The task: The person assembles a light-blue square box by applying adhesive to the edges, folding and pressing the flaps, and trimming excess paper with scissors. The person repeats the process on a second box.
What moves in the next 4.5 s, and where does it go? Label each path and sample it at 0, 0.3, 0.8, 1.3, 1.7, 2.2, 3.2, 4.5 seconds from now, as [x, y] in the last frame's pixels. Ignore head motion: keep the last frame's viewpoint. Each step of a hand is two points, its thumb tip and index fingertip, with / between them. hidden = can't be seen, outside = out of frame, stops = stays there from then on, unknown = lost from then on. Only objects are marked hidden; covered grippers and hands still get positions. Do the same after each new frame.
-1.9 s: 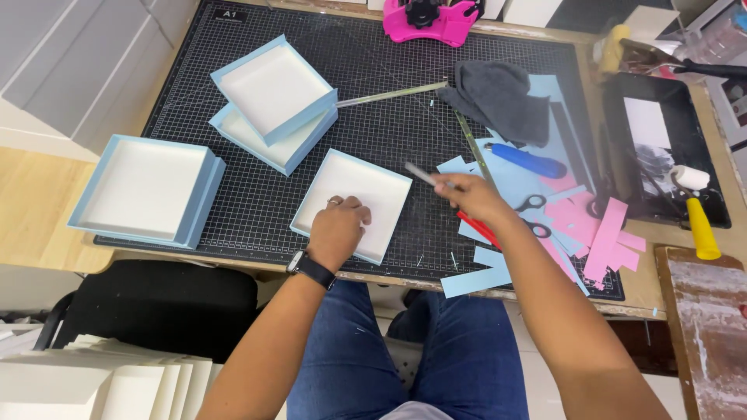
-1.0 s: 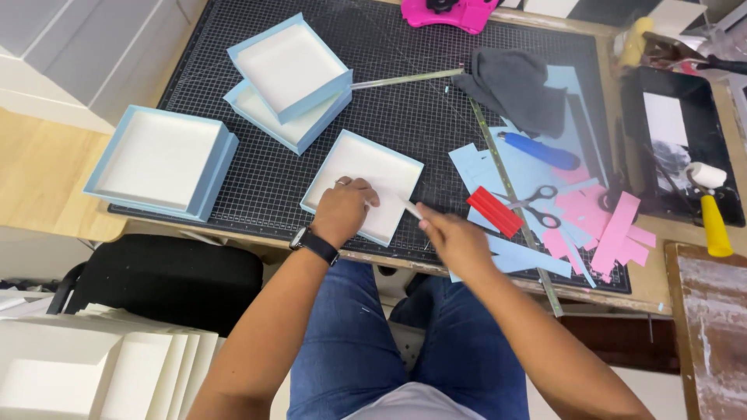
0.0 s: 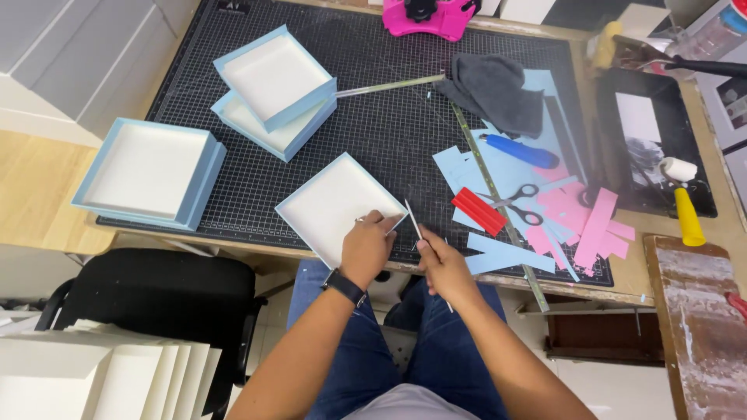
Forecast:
light-blue square box: [342, 212] [342, 213] [356, 222] [356, 223] [359, 224] [362, 228] [362, 212] [361, 208]
white bone folder: [425, 247] [420, 232] [425, 185] [413, 178] [427, 183] [548, 202] stops
red plastic squeegee: [479, 211] [479, 211] [479, 211] [479, 211] [479, 211] [479, 211] [477, 187] [390, 162]
left hand: [393, 235]/[398, 220] [392, 235]/[399, 220] [385, 273]/[393, 267] [383, 274]/[396, 266] [377, 282]/[387, 277] [358, 257]/[373, 240] [436, 309]/[442, 238] [387, 197]/[377, 168]
right hand: [427, 240]/[423, 226] [422, 240]/[419, 225] [428, 191]/[427, 178] [420, 188]/[415, 179] [434, 195]/[432, 183] [535, 201]/[541, 182] [482, 199]/[484, 178] [410, 170]/[395, 162]

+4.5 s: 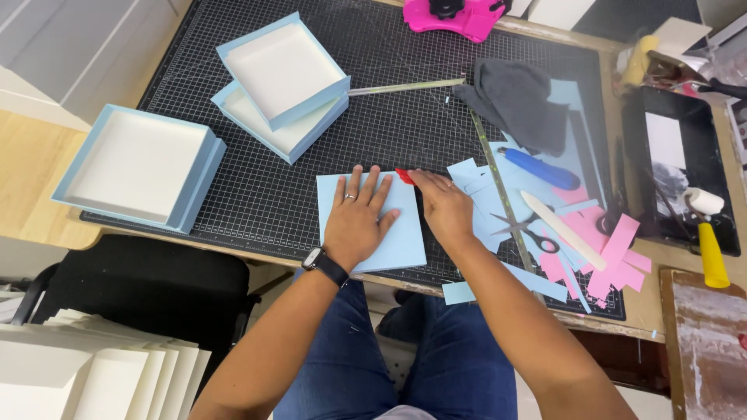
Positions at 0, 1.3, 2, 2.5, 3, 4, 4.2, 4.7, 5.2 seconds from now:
light-blue square box: [370, 223] [371, 223] [370, 222] [370, 221] [369, 218] [383, 223] stops
red plastic squeegee: [406, 177] [492, 219] [492, 219] [492, 219] [492, 219] [435, 179] [427, 197] [483, 230] [494, 217]
left hand: [399, 212]/[389, 178] [394, 210]/[387, 178] [394, 209]/[387, 177] [394, 209]/[388, 178] [388, 295]/[404, 216] [407, 200]/[404, 172] stops
right hand: [425, 184]/[410, 175] [430, 262]/[427, 258] [420, 208]/[418, 205] [414, 177]/[412, 175] [403, 169]/[400, 166] [443, 187]/[441, 176] [442, 206]/[427, 193] [485, 235]/[491, 212] [437, 271]/[433, 264]

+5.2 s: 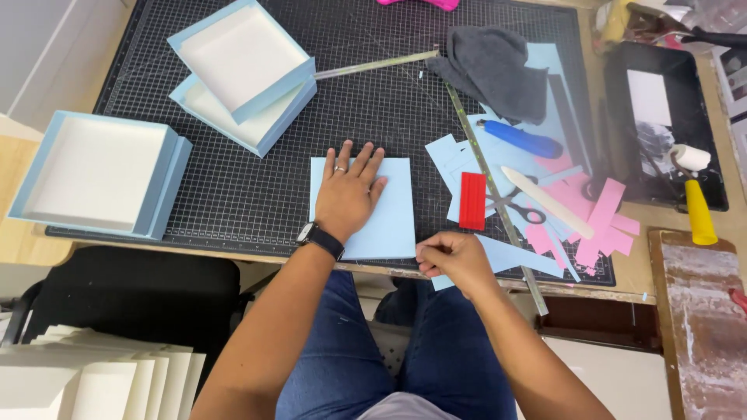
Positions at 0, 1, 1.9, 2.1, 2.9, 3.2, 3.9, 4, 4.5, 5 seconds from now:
red plastic squeegee: [473, 201] [473, 201] [473, 201] [473, 201] [463, 179] [401, 163] [465, 202] stops
right hand: [421, 252]/[417, 246] [419, 236]/[416, 231] [413, 155]/[409, 152] [406, 150]/[402, 145] [465, 185]/[470, 167] [417, 173]/[406, 161] [463, 210]/[464, 196] [432, 242]/[425, 237] [421, 258]/[419, 254] [418, 220]/[417, 215]

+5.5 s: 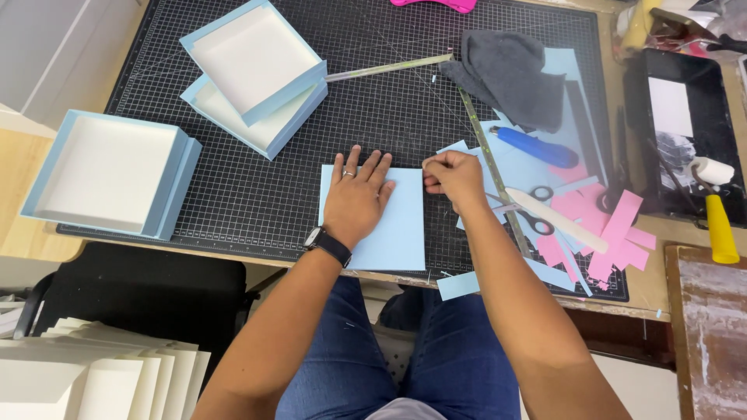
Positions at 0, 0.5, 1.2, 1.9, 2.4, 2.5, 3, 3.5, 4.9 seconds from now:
light-blue square box: [372, 217] [377, 201] [370, 212] [370, 213] [371, 212] [371, 211] [371, 212] [372, 213] [380, 240]
white bone folder: [557, 219] [557, 219] [557, 219] [557, 219] [557, 219] [557, 219] [557, 219] [557, 219] [435, 185]
red plastic squeegee: [475, 213] [473, 215] [427, 162] [467, 224] [481, 226] stops
left hand: [393, 183]/[389, 157] [306, 210]/[326, 168] [388, 182]/[380, 146] [391, 181]/[379, 152] [391, 179]/[380, 152] [391, 179]/[380, 151] [391, 179]/[380, 152] [391, 180]/[381, 152] [370, 249]/[346, 213]
right hand: [427, 166]/[424, 162] [475, 197]/[488, 194] [441, 171]/[430, 159] [478, 234]/[474, 213] [434, 256]/[432, 250] [432, 255]/[431, 249] [425, 212]/[424, 208] [434, 148]/[431, 145] [455, 197]/[435, 183]

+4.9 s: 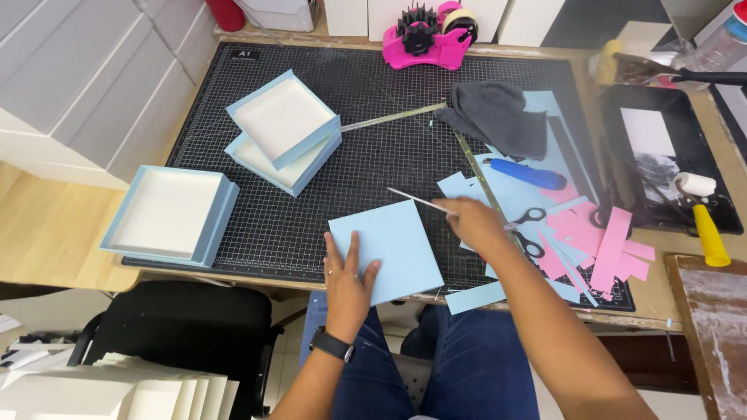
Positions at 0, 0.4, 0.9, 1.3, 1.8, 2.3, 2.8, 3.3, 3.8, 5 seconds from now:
light-blue square box: [386, 254] [386, 253] [384, 255] [371, 273] [364, 290] [362, 289] [364, 292] [359, 299] [360, 299] [313, 260]
white bone folder: [430, 204] [431, 191] [431, 198] [404, 208] [384, 239] [394, 222] [359, 222] [334, 245] [344, 242] [400, 280]
left hand: [378, 263]/[355, 233] [378, 261]/[354, 232] [355, 263]/[330, 238] [358, 301]/[346, 296] [335, 288]/[322, 287] [334, 288]/[322, 287] [340, 274]/[324, 280] [349, 277]/[335, 268] [356, 279]/[346, 267] [330, 278]/[321, 271]
right hand: [451, 216]/[433, 206] [460, 200]/[438, 194] [442, 220]/[435, 197] [422, 228]/[413, 211] [408, 259]/[389, 232] [418, 240]/[400, 218] [402, 228]/[375, 220] [380, 232]/[349, 235] [391, 230]/[376, 237] [414, 300]/[407, 283]

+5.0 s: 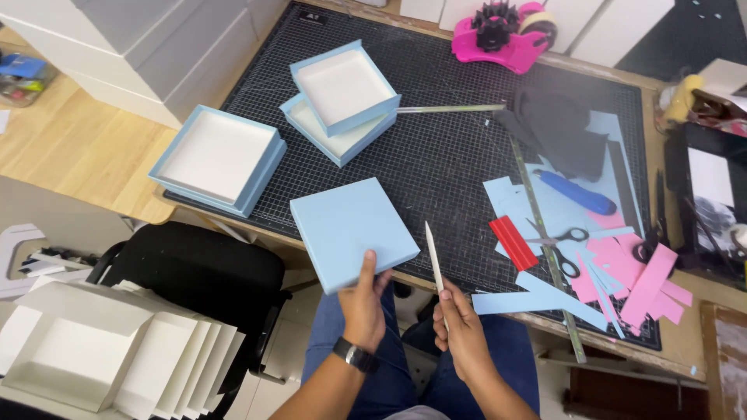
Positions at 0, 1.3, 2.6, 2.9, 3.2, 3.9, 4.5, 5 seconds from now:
light-blue square box: [354, 233] [370, 249] [203, 128] [211, 145] stops
light-blue square box: [344, 87] [344, 87] [344, 87] [344, 87] [344, 87] [375, 131] [401, 228] [402, 235]
white bone folder: [437, 271] [461, 265] [547, 240] [545, 239] [547, 237] [561, 236] [572, 248] [572, 248]
red plastic squeegee: [512, 243] [512, 243] [512, 243] [512, 243] [512, 243] [512, 243] [510, 229] [474, 214]
left hand: [370, 254]/[357, 245] [361, 278]/[339, 270] [211, 168]/[225, 149] [242, 180]/[234, 164] [303, 140]/[292, 119] [386, 189]/[396, 180] [452, 252]/[447, 243] [461, 252]/[453, 244]
right hand: [445, 293]/[438, 275] [466, 292]/[465, 271] [550, 262]/[563, 240] [547, 263]/[562, 239] [550, 262]/[566, 240] [569, 258]/[581, 241] [503, 242]/[515, 221] [475, 230]/[481, 206]

